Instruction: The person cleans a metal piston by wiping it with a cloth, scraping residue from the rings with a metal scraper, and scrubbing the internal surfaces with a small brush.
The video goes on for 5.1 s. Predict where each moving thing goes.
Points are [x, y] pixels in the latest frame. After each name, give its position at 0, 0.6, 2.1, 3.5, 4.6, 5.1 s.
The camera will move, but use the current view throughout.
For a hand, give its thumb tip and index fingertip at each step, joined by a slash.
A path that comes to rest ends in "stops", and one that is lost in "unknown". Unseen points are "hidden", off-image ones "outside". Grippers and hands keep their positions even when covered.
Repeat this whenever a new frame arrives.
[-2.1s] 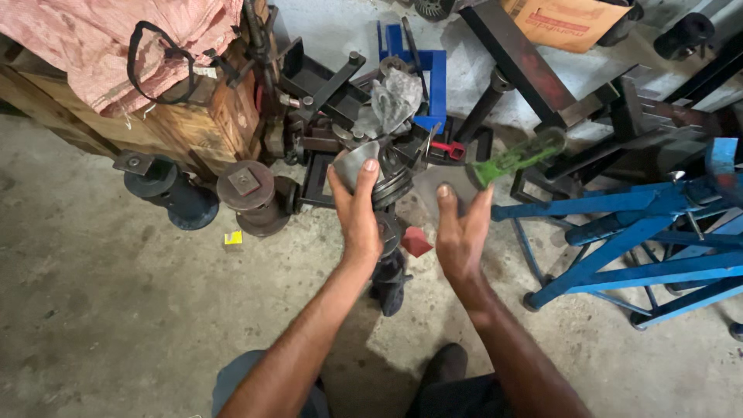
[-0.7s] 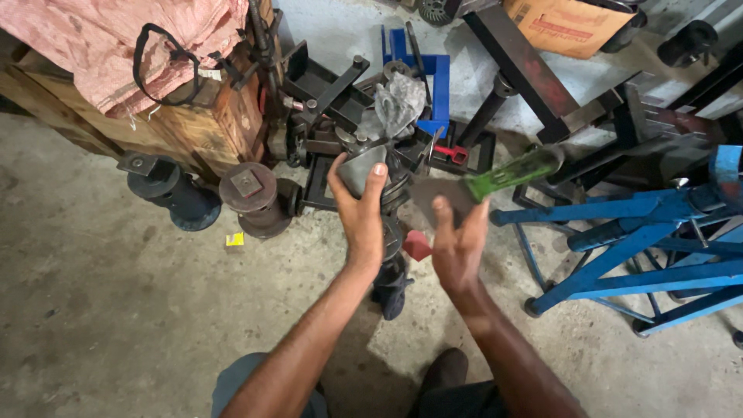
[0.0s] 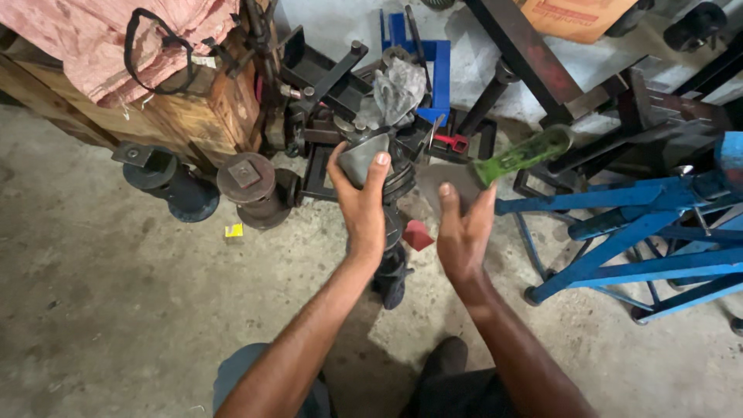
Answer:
metal piston: [380, 171] [377, 170] [376, 168] [400, 176] stops
metal scraper with green handle: [485, 172] [475, 183] [445, 184] [515, 175] [490, 200] [498, 196]
left hand: [380, 156]/[347, 143] [383, 158]/[350, 149] [383, 154]/[350, 157] [383, 154]/[385, 149] [396, 157]/[369, 153] [390, 158]/[366, 158]
right hand: [446, 187]/[472, 162] [441, 194]/[461, 173] [415, 203]/[430, 187] [493, 177]/[503, 154] [468, 198]/[477, 183] [474, 189]/[485, 177]

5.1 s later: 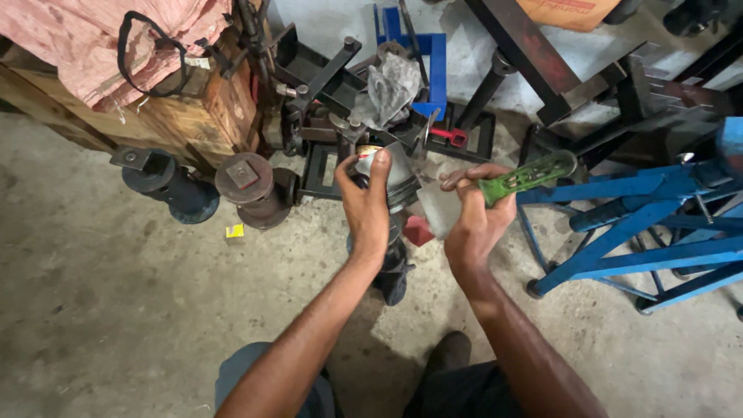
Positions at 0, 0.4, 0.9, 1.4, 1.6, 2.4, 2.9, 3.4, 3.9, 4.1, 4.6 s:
metal scraper with green handle: [490, 190] [483, 194] [489, 189] [484, 188] [472, 196] [488, 184] [488, 185] [495, 183] [483, 188] [478, 193] [496, 180]
right hand: [466, 184]/[476, 172] [457, 188]/[469, 177] [464, 182]/[474, 171] [459, 185]/[467, 173] [449, 189]/[458, 178] [463, 180]/[470, 169] [464, 183]/[470, 170] [469, 179]/[475, 167] [460, 184]/[465, 173] [452, 187]/[459, 178] [472, 180]/[475, 168]

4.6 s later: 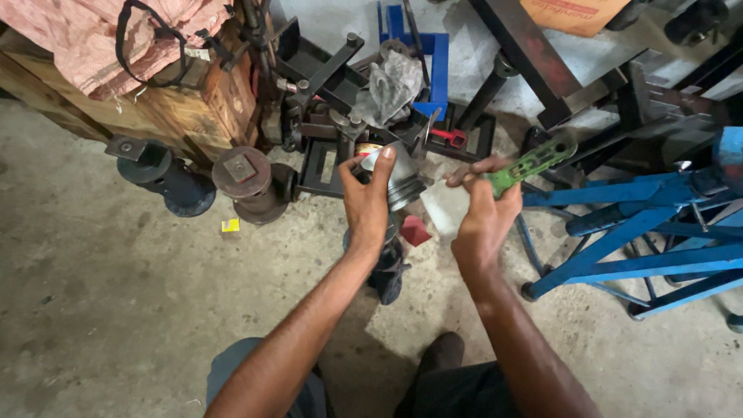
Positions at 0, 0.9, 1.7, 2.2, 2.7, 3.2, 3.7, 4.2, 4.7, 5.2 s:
metal scraper with green handle: [498, 181] [495, 182] [498, 182] [499, 180] [491, 183] [490, 185] [490, 183] [497, 180] [494, 178] [513, 174]
left hand: [388, 152]/[364, 158] [383, 152]/[365, 158] [386, 153]/[365, 159] [387, 153]/[365, 159] [389, 152]/[364, 158] [387, 152]/[365, 159] [388, 152]/[364, 156] [389, 153]/[364, 157] [390, 155]/[365, 159] [371, 153]/[381, 146]
right hand: [475, 180]/[478, 168] [472, 181]/[477, 168] [475, 179]/[479, 167] [478, 179]/[478, 165] [468, 180]/[472, 169] [466, 181]/[470, 170] [468, 182]/[471, 170] [475, 175]/[476, 167] [471, 177]/[474, 166] [492, 169]/[501, 158]

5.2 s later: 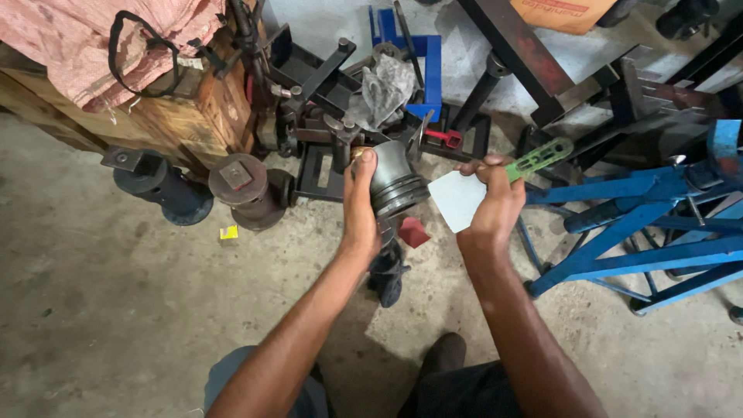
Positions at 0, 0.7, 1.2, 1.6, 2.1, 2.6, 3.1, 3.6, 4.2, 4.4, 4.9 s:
metal piston: [395, 178] [393, 175] [394, 182] [394, 183] [395, 185] [396, 186] [397, 185] [396, 184] [395, 184] [395, 180] [377, 170]
metal scraper with green handle: [505, 175] [497, 190] [507, 188] [506, 189] [490, 197] [493, 195] [502, 187] [489, 204] [512, 179] [500, 177] [476, 172]
left hand: [364, 157]/[374, 150] [367, 158]/[370, 151] [377, 164]/[368, 156] [385, 162]/[371, 155] [393, 161]/[368, 158] [396, 162]/[370, 159] [393, 161]/[370, 158] [393, 161]/[368, 160] [379, 162]/[371, 159] [365, 156]/[376, 151] [332, 148]/[373, 138]
right hand: [484, 171]/[493, 160] [472, 189]/[480, 173] [483, 181]/[492, 168] [480, 184]/[489, 171] [465, 188]/[474, 178] [470, 189]/[478, 175] [479, 181]/[485, 169] [463, 195]/[474, 185] [491, 178]/[498, 165] [496, 162]/[494, 158] [450, 182]/[454, 155]

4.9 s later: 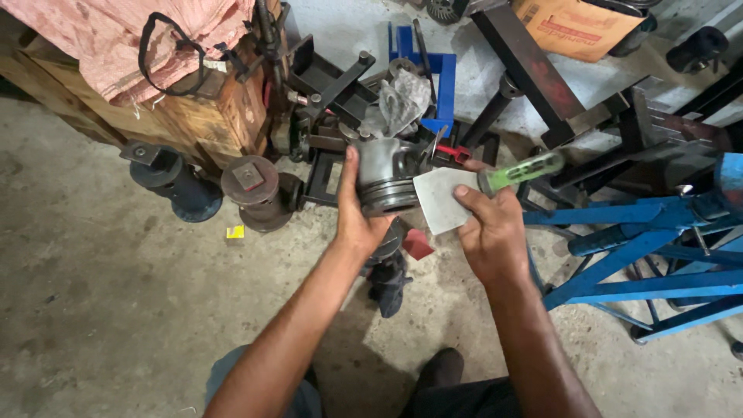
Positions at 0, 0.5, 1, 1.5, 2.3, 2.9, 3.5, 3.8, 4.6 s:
metal scraper with green handle: [485, 183] [473, 207] [494, 188] [499, 198] [481, 212] [502, 200] [491, 201] [490, 199] [489, 205]
left hand: [346, 152]/[385, 145] [335, 150]/[380, 145] [336, 155]/[383, 148] [355, 159]/[383, 154] [352, 160]/[376, 147] [343, 155]/[369, 144] stops
right hand: [460, 192]/[465, 166] [441, 203]/[446, 188] [471, 187]/[473, 169] [476, 191]/[479, 184] [457, 203]/[467, 198] [477, 193]/[480, 190] [464, 198]/[466, 192] [465, 196]/[467, 192] [458, 199]/[467, 195]

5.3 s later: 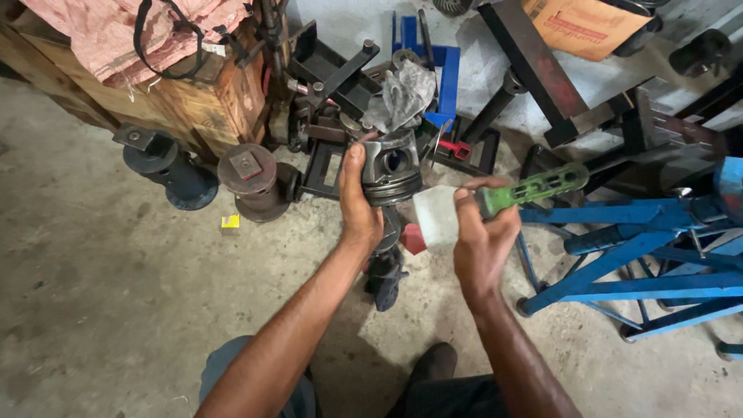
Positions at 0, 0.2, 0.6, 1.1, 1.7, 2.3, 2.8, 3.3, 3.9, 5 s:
metal scraper with green handle: [495, 201] [495, 199] [485, 203] [483, 205] [497, 192] [476, 230] [468, 237] [453, 245] [494, 214] [455, 242]
left hand: [351, 152]/[373, 136] [354, 151]/[375, 136] [354, 150]/[374, 134] [357, 151]/[373, 136] [351, 147]/[371, 140] [347, 140]/[386, 137] [357, 141]/[379, 142] [353, 140]/[381, 144] [348, 138]/[383, 140] [346, 135]/[375, 138]
right hand: [464, 196]/[466, 193] [465, 192]/[469, 191] [455, 197]/[460, 195] [457, 198]/[461, 196] [473, 189]/[476, 188] [434, 217]/[440, 211] [430, 226]/[422, 216] [421, 220]/[417, 209] [455, 197]/[460, 187] [432, 222]/[418, 207]

